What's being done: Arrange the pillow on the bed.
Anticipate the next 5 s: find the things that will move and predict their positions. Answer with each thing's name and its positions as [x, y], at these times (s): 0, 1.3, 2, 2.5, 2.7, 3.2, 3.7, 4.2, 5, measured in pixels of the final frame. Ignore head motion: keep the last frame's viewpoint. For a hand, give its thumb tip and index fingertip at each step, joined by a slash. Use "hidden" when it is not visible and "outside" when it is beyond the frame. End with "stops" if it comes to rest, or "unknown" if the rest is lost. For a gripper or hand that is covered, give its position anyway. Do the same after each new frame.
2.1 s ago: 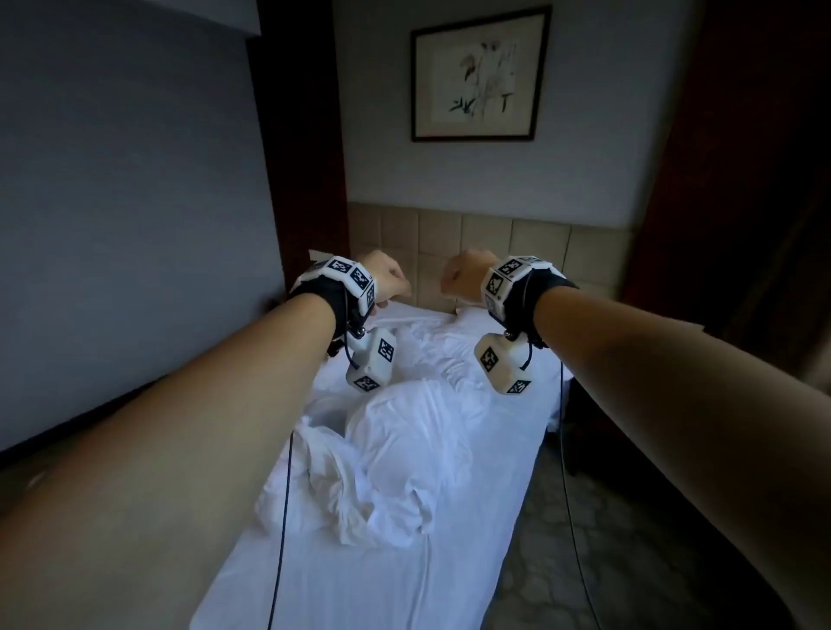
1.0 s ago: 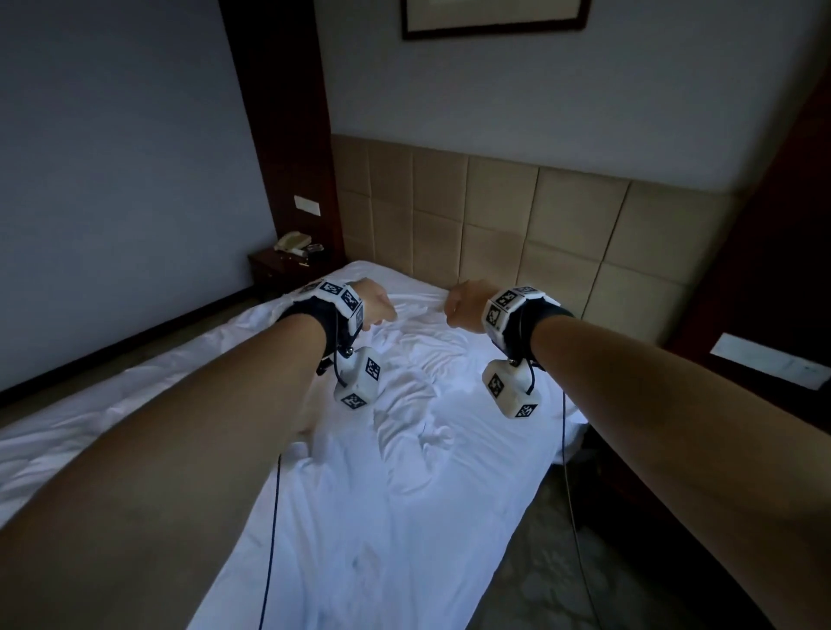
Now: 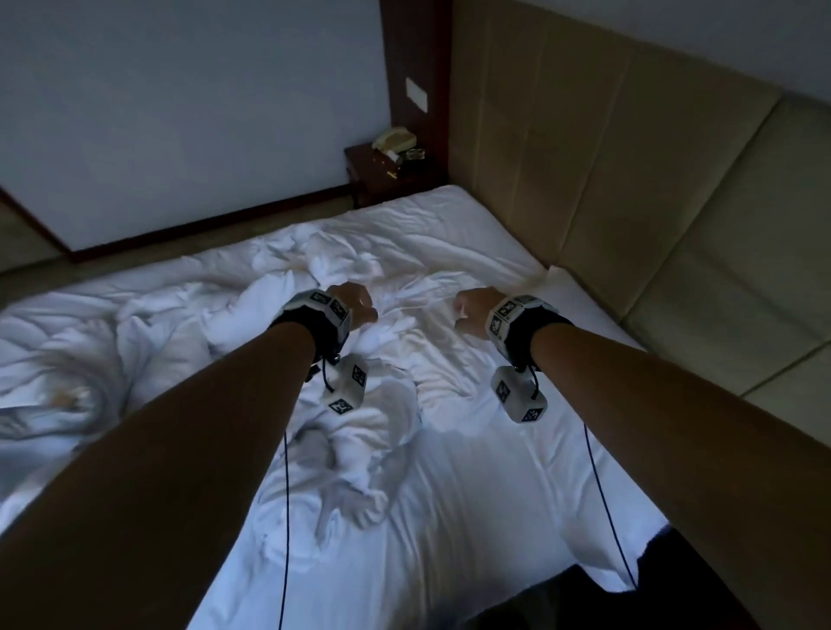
white quilt: [247, 331] [335, 310] [300, 319] [329, 314] [347, 324] [399, 384] [445, 354] [469, 325] [645, 430]
left hand: [378, 316]/[369, 307] [369, 324]/[366, 298] [353, 324]/[356, 322] [424, 336]/[423, 338] [465, 359]/[455, 360] [569, 444]/[565, 429] [612, 389]/[599, 369] [588, 375]/[588, 339] [730, 335]/[725, 328]
right hand: [453, 325]/[456, 311] [419, 317]/[414, 295] [416, 311]/[404, 300] [508, 301]/[502, 294] [549, 310]/[546, 303] [667, 413]/[653, 409] [686, 413]/[667, 396] [623, 394]/[629, 366] [769, 379]/[779, 384]

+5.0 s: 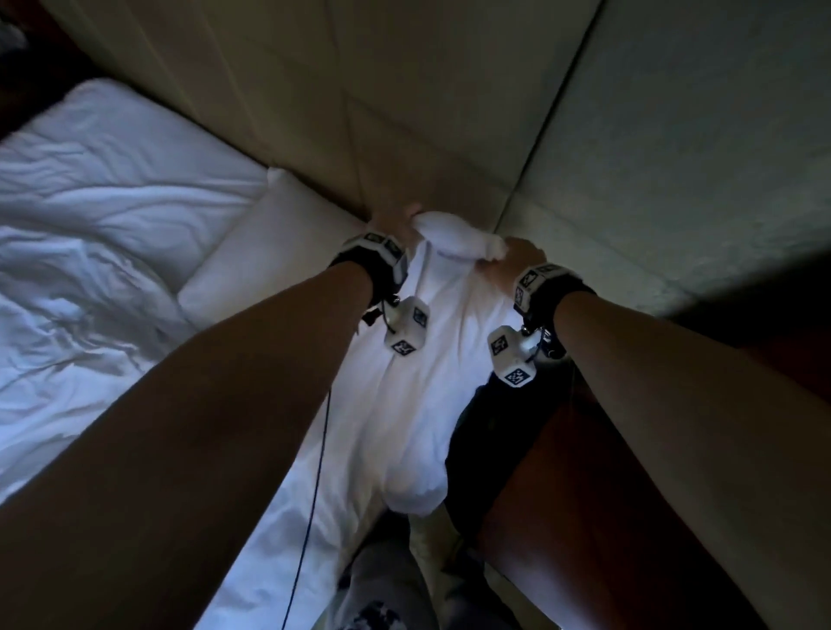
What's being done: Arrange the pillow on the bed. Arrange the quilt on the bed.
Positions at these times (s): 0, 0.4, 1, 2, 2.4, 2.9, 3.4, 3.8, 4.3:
white quilt: [351, 416] [375, 425] [263, 418] [279, 366] [227, 425] stops
left hand: [420, 225]/[419, 212] [451, 272]/[447, 251] [321, 338]/[315, 305] [306, 178]/[313, 174] [300, 236]/[278, 196] outside unknown
right hand: [473, 260]/[490, 254] [519, 299]/[528, 279] [356, 298]/[366, 281] [398, 195]/[398, 187] [357, 233]/[355, 206] [23, 531]/[5, 439] unknown

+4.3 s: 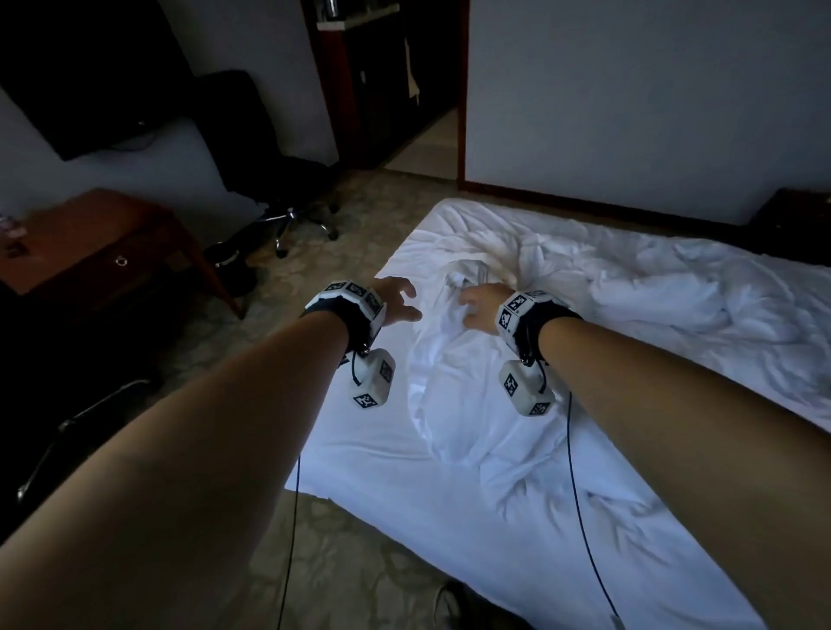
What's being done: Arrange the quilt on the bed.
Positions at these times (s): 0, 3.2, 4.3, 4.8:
white quilt: [610, 325] [399, 385] [351, 338] [660, 447]
left hand: [418, 314]/[408, 296] [295, 395]/[328, 379] unknown
right hand: [466, 319]/[463, 301] [280, 438]/[305, 442] [241, 353]/[243, 359] [220, 361]/[225, 363]

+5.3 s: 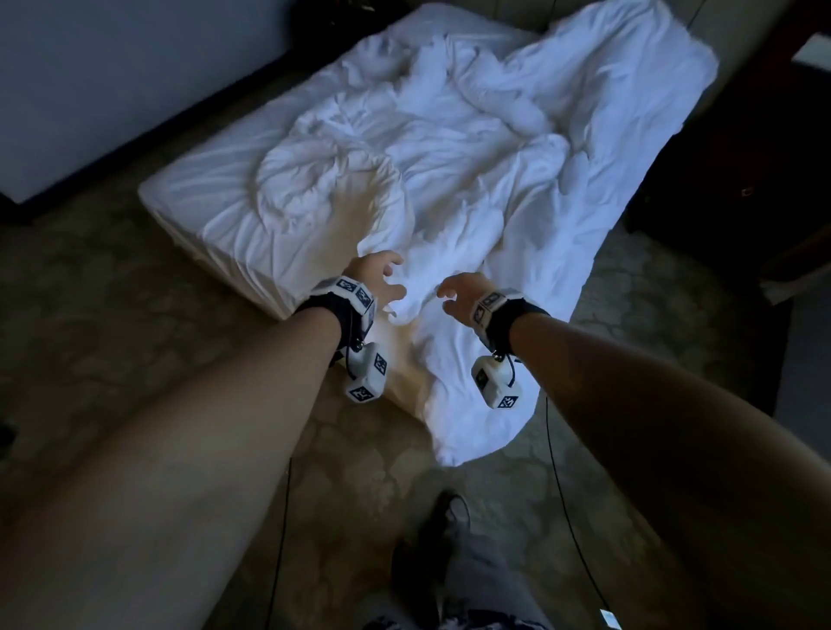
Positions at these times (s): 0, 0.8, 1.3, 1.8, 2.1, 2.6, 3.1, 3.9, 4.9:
white quilt: [480, 182] [480, 182] [480, 182] [480, 182] [480, 182] [352, 143] [327, 95] [203, 38] [140, 58]
left hand: [402, 288]/[400, 261] [264, 118]/[257, 100] [200, 120]/[199, 107] [218, 134]/[221, 126] [244, 152]/[246, 143] [278, 177]/[277, 165] [247, 104]/[254, 120] [139, 61]/[159, 68] [94, 89]/[113, 96]
right hand: [448, 301]/[438, 294] [328, 141]/[322, 133] [270, 146]/[265, 138] [276, 167]/[273, 155] [287, 191]/[284, 164] [306, 190]/[300, 172] [270, 147]/[268, 148] [140, 90]/[153, 93] [72, 113]/[78, 122]

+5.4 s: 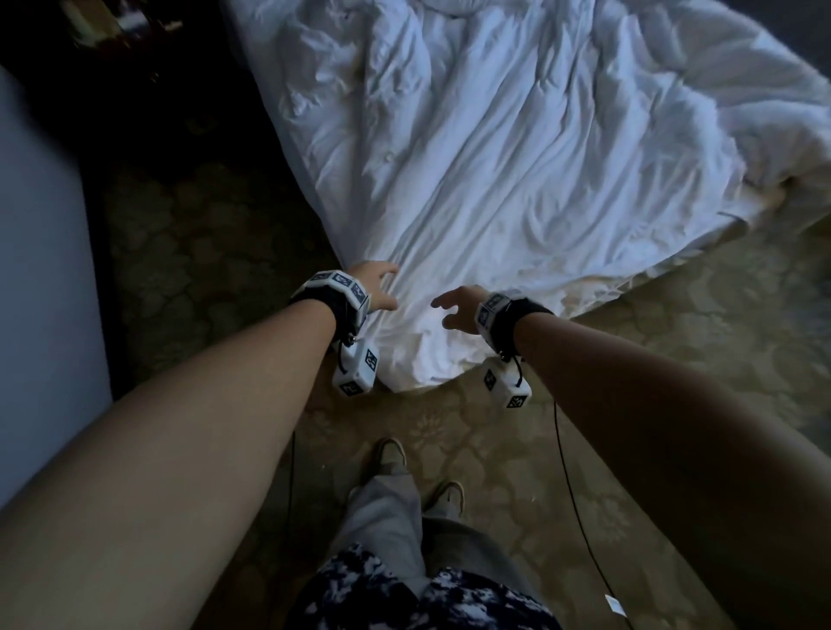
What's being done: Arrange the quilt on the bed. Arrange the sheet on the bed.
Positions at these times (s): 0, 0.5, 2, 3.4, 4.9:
white quilt: [519, 143] [519, 143] [519, 143] [519, 143] outside
left hand: [397, 304]/[393, 268] [361, 152]/[354, 108] outside [291, 14]/[279, 22] outside
right hand: [445, 319]/[434, 301] [418, 184]/[407, 166] outside [305, 51]/[313, 28] outside

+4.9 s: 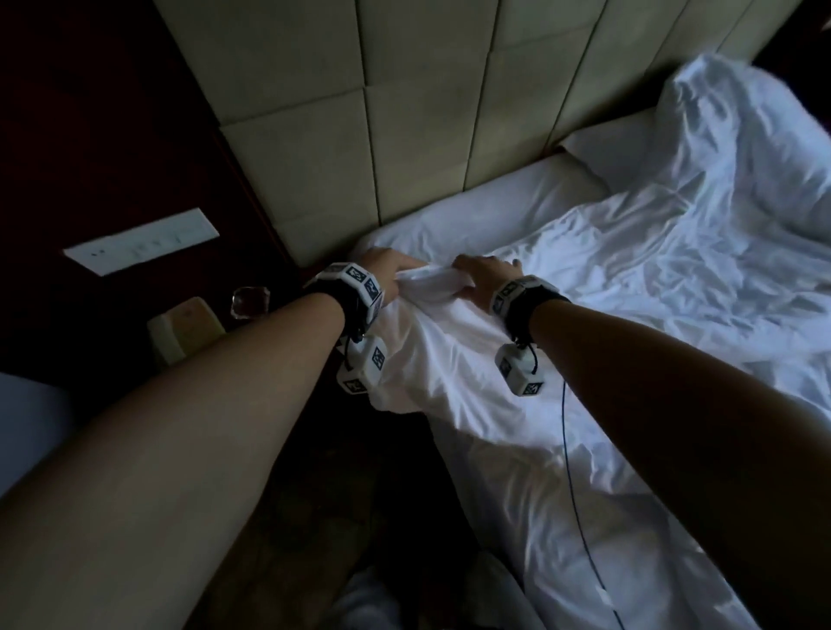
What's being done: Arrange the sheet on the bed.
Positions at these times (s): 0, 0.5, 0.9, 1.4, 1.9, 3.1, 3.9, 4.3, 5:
white quilt: [649, 292] [602, 205] [568, 155] [457, 190] [490, 236] [490, 236] [490, 236] [634, 517] [661, 528]
left hand: [390, 278]/[429, 269] [379, 209]/[377, 211] [382, 156]/[380, 163] [317, 117]/[327, 117] [349, 148]/[348, 148] [504, 346]/[508, 326] [557, 543]/[572, 510] [543, 539]/[589, 524] [534, 564]/[531, 558]
right hand: [458, 291]/[454, 269] [455, 211]/[457, 196] [451, 168]/[412, 147] [392, 116]/[358, 105] [410, 145]/[390, 135] [560, 380]/[554, 361] [610, 623]/[619, 590] outside/[647, 604] outside

